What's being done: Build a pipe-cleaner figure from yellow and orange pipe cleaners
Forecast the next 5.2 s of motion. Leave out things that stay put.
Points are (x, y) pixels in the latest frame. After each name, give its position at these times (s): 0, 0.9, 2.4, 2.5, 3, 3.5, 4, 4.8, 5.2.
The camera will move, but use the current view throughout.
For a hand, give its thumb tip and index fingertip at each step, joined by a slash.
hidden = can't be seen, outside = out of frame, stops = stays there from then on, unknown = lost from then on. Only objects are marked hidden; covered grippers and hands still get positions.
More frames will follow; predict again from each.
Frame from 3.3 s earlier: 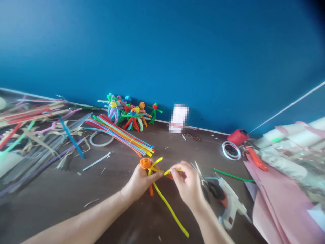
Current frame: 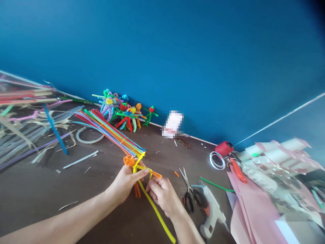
yellow and orange pipe-cleaner figure: (136, 169) (139, 174) (134, 170) (134, 171) (135, 172) (136, 175) (137, 175) (133, 170) (133, 170)
left hand: (148, 169)/(144, 169) (151, 178)/(146, 176) (150, 171)/(149, 172) (150, 172)/(149, 172) (151, 173)/(149, 176) (152, 177)/(151, 178) (152, 182)/(151, 182) (149, 171)/(148, 173) (149, 171)/(147, 171)
right hand: (149, 181)/(147, 191) (158, 176)/(160, 182) (145, 184)/(146, 192) (145, 184)/(144, 193) (147, 186)/(146, 185) (157, 178)/(153, 181) (157, 177)/(159, 181) (149, 182)/(147, 184) (153, 183)/(152, 180)

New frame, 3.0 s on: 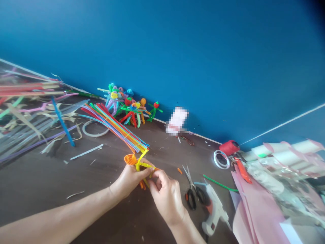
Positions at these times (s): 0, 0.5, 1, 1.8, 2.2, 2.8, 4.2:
left hand: (155, 168)/(153, 171) (156, 172)/(155, 173) (156, 177)/(155, 177) (153, 166)/(152, 168) (153, 166)/(151, 166) (155, 169)/(153, 171) (155, 168)/(154, 169)
right hand: (151, 180)/(150, 180) (161, 174)/(157, 176) (161, 173)/(163, 176) (153, 176)/(151, 179) (157, 178)/(156, 175) (158, 176)/(157, 175) (162, 173)/(158, 171)

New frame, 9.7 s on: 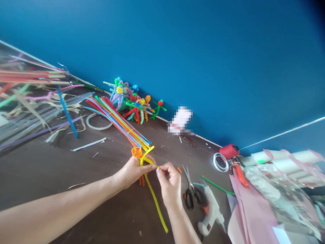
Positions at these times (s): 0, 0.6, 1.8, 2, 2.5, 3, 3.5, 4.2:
yellow and orange pipe-cleaner figure: (143, 161) (143, 166) (143, 168) (146, 164) (157, 172) (155, 166) (156, 166) (158, 168)
right hand: (159, 169)/(159, 173) (160, 173)/(163, 173) (160, 171)/(163, 173) (164, 168)/(164, 170) (174, 166)/(172, 169) (164, 175)/(161, 166) (165, 172)/(161, 165) (168, 168)/(166, 163)

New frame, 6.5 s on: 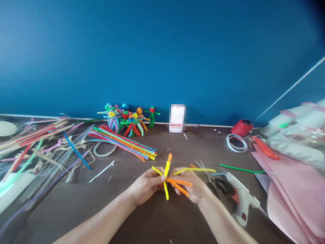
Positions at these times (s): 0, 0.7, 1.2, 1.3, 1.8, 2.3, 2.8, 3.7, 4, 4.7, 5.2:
left hand: (166, 177)/(166, 176) (172, 178)/(169, 182) (168, 173)/(167, 179) (168, 173)/(167, 179) (168, 174)/(166, 180) (167, 173)/(164, 175) (164, 170)/(165, 172) (166, 175)/(166, 180) (165, 177)/(164, 178) (165, 174)/(163, 171) (169, 178)/(169, 177)
right hand: (169, 176)/(171, 180) (172, 180)/(169, 179) (171, 176)/(167, 177) (171, 177)/(167, 180) (175, 178)/(168, 182) (171, 181)/(172, 181) (168, 179)/(170, 179) (170, 176)/(168, 179) (171, 178)/(170, 175) (169, 173)/(166, 177) (172, 174)/(169, 177)

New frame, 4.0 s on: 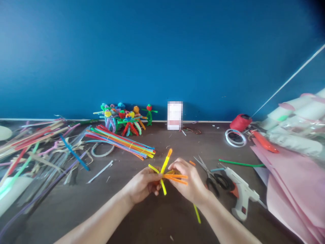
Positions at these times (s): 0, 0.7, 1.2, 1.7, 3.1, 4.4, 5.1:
yellow and orange pipe-cleaner figure: (162, 175) (162, 170) (165, 172) (166, 173) (164, 171) stops
left hand: (164, 175)/(163, 176) (163, 172)/(162, 169) (167, 176)/(168, 175) (165, 174)/(168, 175) (164, 173)/(165, 172) (162, 169)/(164, 170) (164, 170)/(165, 170)
right hand: (169, 176)/(169, 173) (167, 170)/(164, 175) (170, 172)/(167, 175) (170, 167)/(164, 169) (170, 167)/(171, 168) stops

